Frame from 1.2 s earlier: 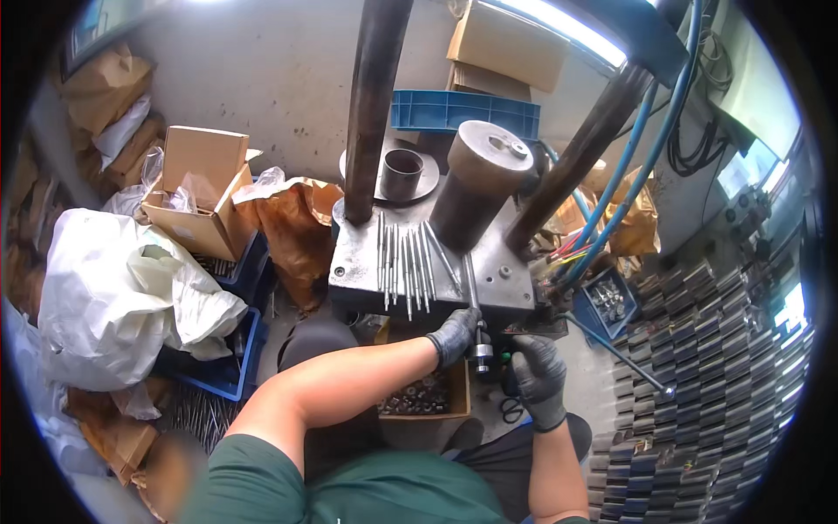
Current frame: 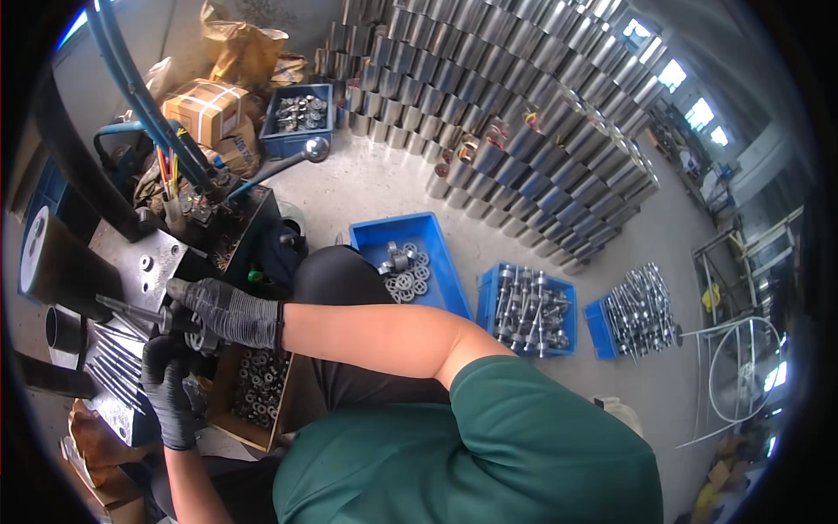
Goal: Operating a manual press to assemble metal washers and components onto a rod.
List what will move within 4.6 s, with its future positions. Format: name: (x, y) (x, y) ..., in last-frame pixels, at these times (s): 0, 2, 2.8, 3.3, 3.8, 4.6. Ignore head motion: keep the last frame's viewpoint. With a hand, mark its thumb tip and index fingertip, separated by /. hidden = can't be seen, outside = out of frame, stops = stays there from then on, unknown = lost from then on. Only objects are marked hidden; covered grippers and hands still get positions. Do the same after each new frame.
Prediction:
steel rod with fitted disc: (177, 324) (545, 283) hidden hidden hidden hidden
left hand: (179, 363)/(173, 342) (312, 400)/(299, 370) (332, 452)/(315, 410) (167, 355)/(168, 327) (111, 381)/(105, 390) (122, 426)/(107, 420)
right hand: (170, 281)/(174, 323) (549, 257)/(541, 257) (180, 273)/(174, 268) (167, 237)/(156, 229) (162, 263)/(164, 250) (151, 241)/(155, 238)

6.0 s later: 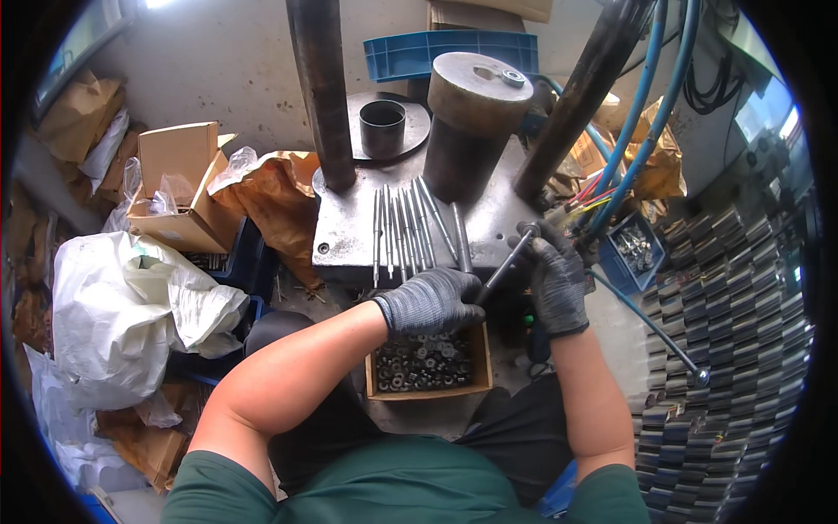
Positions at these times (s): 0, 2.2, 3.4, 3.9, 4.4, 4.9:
thin steel rod: (505, 267) (597, 295) (563, 436) (563, 436) (565, 440) (567, 442)
left hand: (483, 308)/(475, 294) (409, 191)/(410, 186) (328, 172)/(323, 171) (312, 179)/(315, 169) stops
right hand: (537, 240)/(535, 221) (587, 297)/(580, 289) (564, 431)/(565, 430) (557, 426)/(564, 425) (554, 430)/(545, 435) (552, 433)/(547, 434)

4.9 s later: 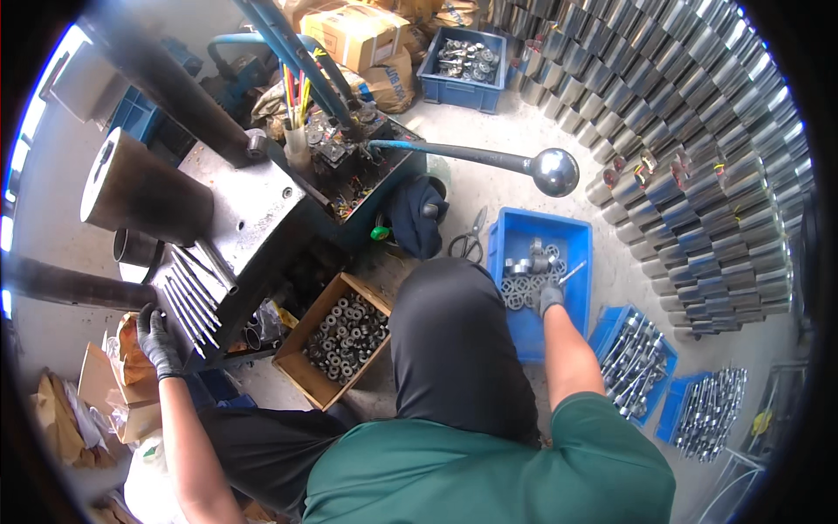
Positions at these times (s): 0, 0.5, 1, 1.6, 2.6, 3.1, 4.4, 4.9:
press lever with ball knob: (478, 156) (478, 156) (478, 156) (439, 137) (434, 143) (427, 146) (458, 171) (456, 172)
steel sleeve tube: (216, 265) (216, 265) (216, 265) (215, 265) (64, 175) (74, 93) (77, 81) (74, 80)
thin steel rod: (566, 276) (608, 263) (296, 293) (289, 277) (89, 221) (95, 139) (96, 129) hidden
small steel collar: hidden hidden (312, 304) (290, 278) (80, 211) (88, 130) (90, 120) (88, 120)
spoked metal disc: (540, 296) (568, 263) (342, 325) (337, 305) hidden hidden hidden hidden
left hand: (155, 311)/(150, 302) (262, 316)/(255, 294) (339, 314)/(334, 302) (313, 282)/(312, 280) (91, 203)/(85, 199) (101, 128)/(103, 132) stops
right hand: (543, 280)/(539, 285) (554, 252)/(553, 232) (347, 293)/(334, 265) (472, 160)/(462, 128) (461, 155)/(451, 142) (458, 169)/(433, 142) (509, 245)/(512, 235) (504, 249)/(508, 241)

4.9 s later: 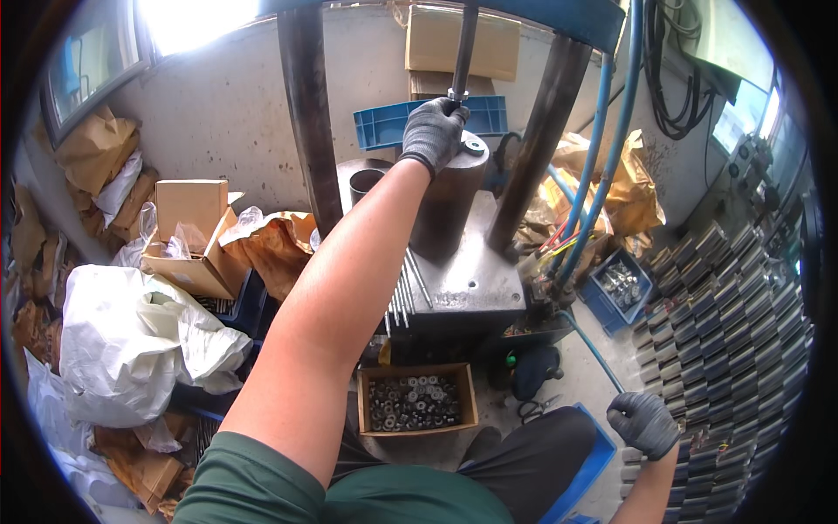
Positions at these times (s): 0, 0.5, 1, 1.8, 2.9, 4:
press lever with ball knob: (602, 363) (603, 365) (636, 300) (600, 365) (604, 364) (635, 304)
left hand: (466, 110)/(457, 110) (466, 110)/(455, 105) (471, 108)/(457, 103) (466, 105)/(456, 101) (451, 102)/(458, 107) (451, 103)/(455, 99)
right hand: (612, 415)/(613, 413) (613, 418)/(610, 412) (693, 243)/(695, 231) (604, 430)/(606, 426) (612, 424)/(608, 412) (683, 243)/(683, 235)

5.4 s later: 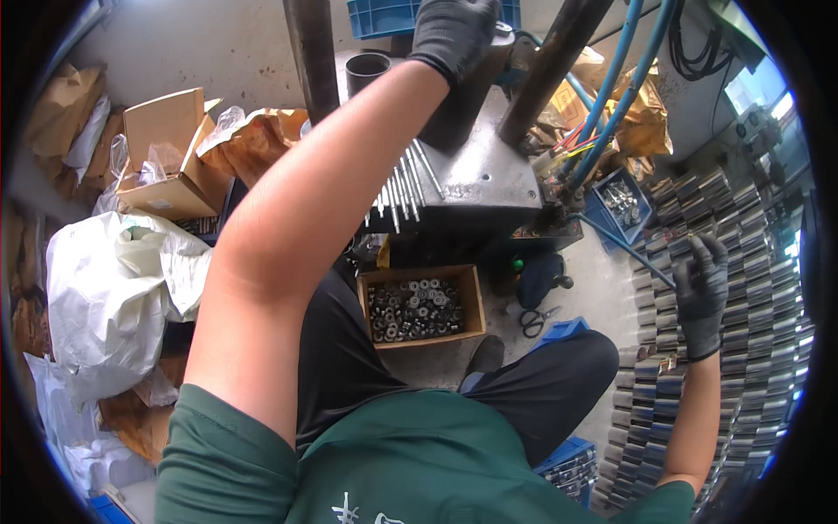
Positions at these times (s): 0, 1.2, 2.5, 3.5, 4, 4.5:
handful of metal washers: hidden hidden (424, 324) (464, 166) (479, 164) (500, 167)
left hand: outside (455, 146)/(456, 145) (470, 150)/(472, 146) (439, 149)/(440, 139) (445, 156)/(446, 145) (475, 198)/(480, 183)
right hand: (686, 261)/(692, 235) (389, 322)/(392, 288) (431, 340)/(421, 332) (464, 176)/(468, 162) (480, 178)/(490, 159) (504, 192)/(513, 169)

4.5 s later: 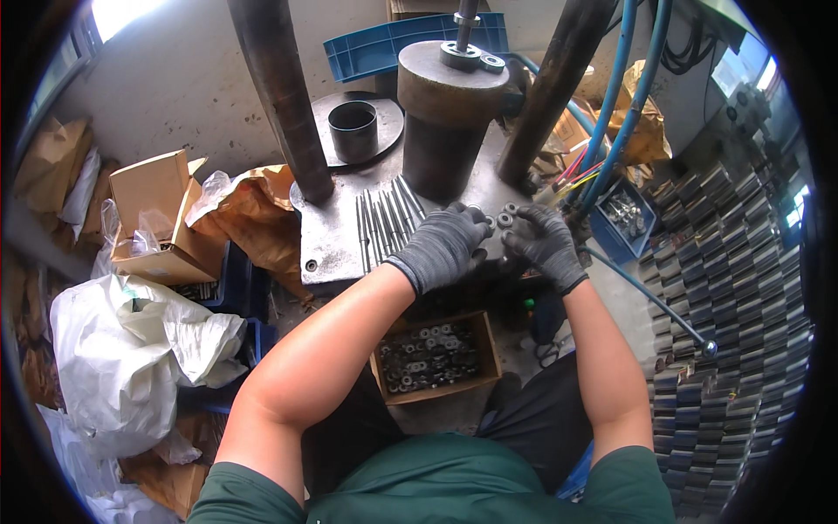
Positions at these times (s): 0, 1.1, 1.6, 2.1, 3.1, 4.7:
left hand: (480, 250)/(484, 232) (463, 217)/(461, 202) (440, 221)/(436, 202) (439, 228)/(438, 210) (440, 220)/(439, 211) (431, 225)/(434, 204)
right hand: (509, 236)/(517, 211) (479, 310)/(476, 300) (443, 263)/(443, 249) (443, 248)/(445, 237) (445, 249)/(448, 238) (541, 297)/(531, 273)

